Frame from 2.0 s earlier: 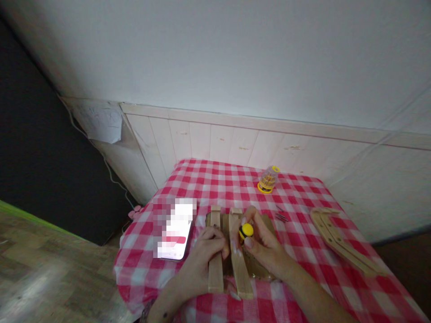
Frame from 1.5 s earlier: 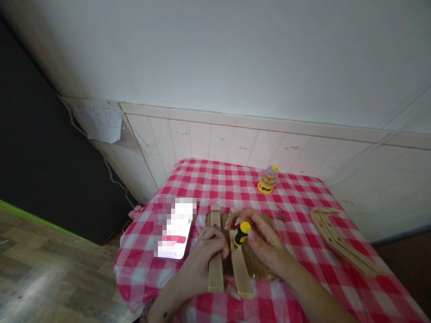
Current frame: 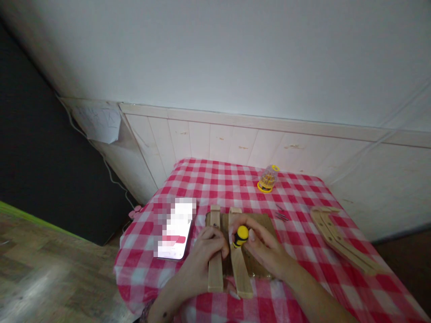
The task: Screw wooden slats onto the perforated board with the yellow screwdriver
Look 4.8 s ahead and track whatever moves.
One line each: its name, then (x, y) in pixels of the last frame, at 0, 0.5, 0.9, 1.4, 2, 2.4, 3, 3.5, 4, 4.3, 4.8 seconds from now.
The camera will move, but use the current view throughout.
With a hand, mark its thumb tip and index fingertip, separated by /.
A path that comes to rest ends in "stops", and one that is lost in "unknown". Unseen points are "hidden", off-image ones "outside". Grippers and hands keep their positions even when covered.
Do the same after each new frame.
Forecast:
yellow and black screwdriver: (241, 236) (243, 234) (241, 237) (241, 237) (242, 233) (245, 227) (246, 230) (242, 234) (242, 234) (243, 232) (241, 235)
right hand: (248, 229)/(231, 238) (250, 234)/(235, 232) (248, 229)/(229, 237) (249, 239)/(236, 235) (248, 231)/(228, 228) (255, 214)/(231, 228) (246, 236)/(243, 227) (249, 225)/(231, 235) (247, 239)/(236, 232) (251, 218)/(229, 233) (248, 229)/(231, 234)

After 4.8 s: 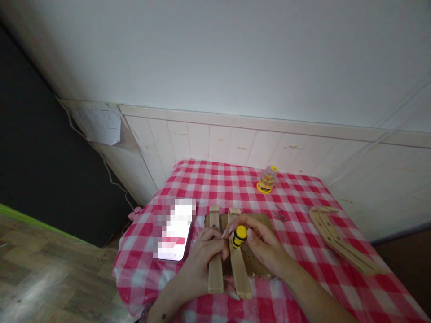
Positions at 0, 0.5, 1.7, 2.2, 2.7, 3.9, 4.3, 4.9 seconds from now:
yellow and black screwdriver: (240, 236) (239, 236) (241, 234) (245, 230) (266, 212) hidden hidden (377, 287)
left hand: (242, 295)/(223, 264) (244, 292)/(223, 265) (241, 294)/(223, 265) (243, 294)/(223, 264) (243, 293)/(222, 261) (219, 272)/(222, 246) (223, 274)/(221, 245) (227, 280)/(230, 259)
right hand: (247, 230)/(230, 235) (244, 239)/(230, 233) (248, 226)/(233, 236) (251, 221)/(237, 233) (284, 196)/(264, 206) unknown

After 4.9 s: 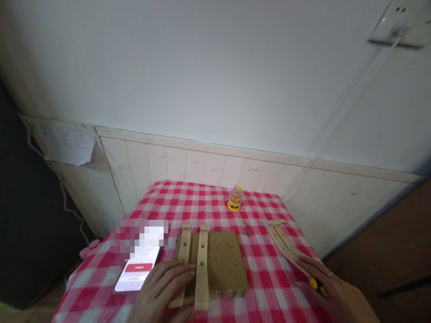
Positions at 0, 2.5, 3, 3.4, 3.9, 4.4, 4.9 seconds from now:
yellow and black screwdriver: (318, 286) (262, 275) (262, 275) (262, 275) (256, 273) (257, 269) (253, 264)
curved wooden slat: (286, 249) (220, 261) (220, 263) (221, 267) stops
left hand: (191, 299)/(195, 276) (217, 282)/(222, 266) (212, 284)/(223, 266) (216, 281)/(225, 267) (239, 320)/(223, 268) (237, 313)/(223, 265) (238, 311)/(224, 263)

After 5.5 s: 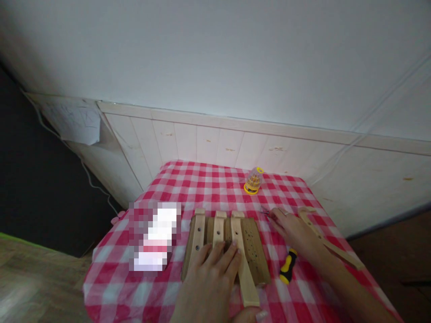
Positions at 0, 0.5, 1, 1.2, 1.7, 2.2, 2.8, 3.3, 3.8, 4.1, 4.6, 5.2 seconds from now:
small dark screw: (265, 214) (257, 228) (244, 229) (238, 230) (237, 230) stops
left hand: (267, 315)/(242, 253) (266, 319)/(244, 255) (265, 321)/(245, 255) (266, 321)/(244, 255) (265, 318)/(243, 253) (264, 314)/(243, 253) (259, 318)/(244, 254) (259, 318)/(244, 256) (260, 313)/(245, 254) stops
right hand: (272, 217)/(268, 218) (264, 227)/(261, 233) (252, 233)/(240, 242) (247, 227)/(239, 234) (245, 231)/(237, 238) (242, 232)/(234, 240) (242, 233)/(235, 238) (243, 233)/(237, 239) (241, 233)/(235, 238) (240, 233)/(234, 239) (240, 231)/(234, 235) (241, 229)/(231, 232)

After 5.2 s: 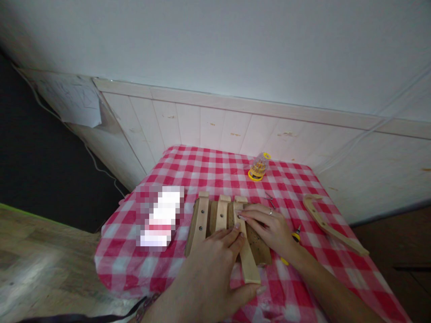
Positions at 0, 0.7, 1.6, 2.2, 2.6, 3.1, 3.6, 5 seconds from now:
yellow and black screwdriver: (295, 238) (295, 238) (295, 238) (290, 251) (306, 219) (259, 203) (258, 204) (256, 201)
left hand: (260, 290)/(249, 241) (260, 287)/(249, 239) (261, 287)/(247, 238) (258, 289)/(246, 241) (259, 287)/(247, 251) stops
right hand: (246, 213)/(235, 216) (245, 218)/(228, 217) (249, 219)/(232, 212) (310, 246)/(282, 242) (297, 222)/(293, 208) (255, 201)/(257, 189) (254, 204)/(255, 191) (270, 195)/(240, 189)

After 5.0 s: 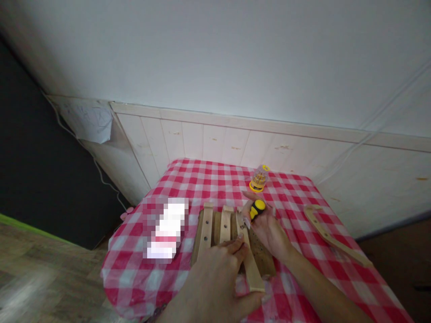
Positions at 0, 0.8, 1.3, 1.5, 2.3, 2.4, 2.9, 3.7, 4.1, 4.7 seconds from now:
left hand: (264, 299)/(251, 264) (262, 297)/(251, 261) (265, 298)/(252, 265) (266, 300)/(252, 259) (265, 296)/(253, 266) (264, 297)/(254, 266) (264, 295)/(251, 273) (265, 296)/(250, 269) (264, 295)/(251, 267) (265, 295)/(251, 272)
right hand: (268, 204)/(241, 199) (263, 204)/(243, 200) (267, 203)/(247, 199) (264, 206)/(249, 207) (268, 203)/(254, 205) (267, 205)/(255, 204) (265, 203)/(251, 204) (263, 209)/(257, 206) (272, 201)/(254, 203) (274, 199)/(253, 200)

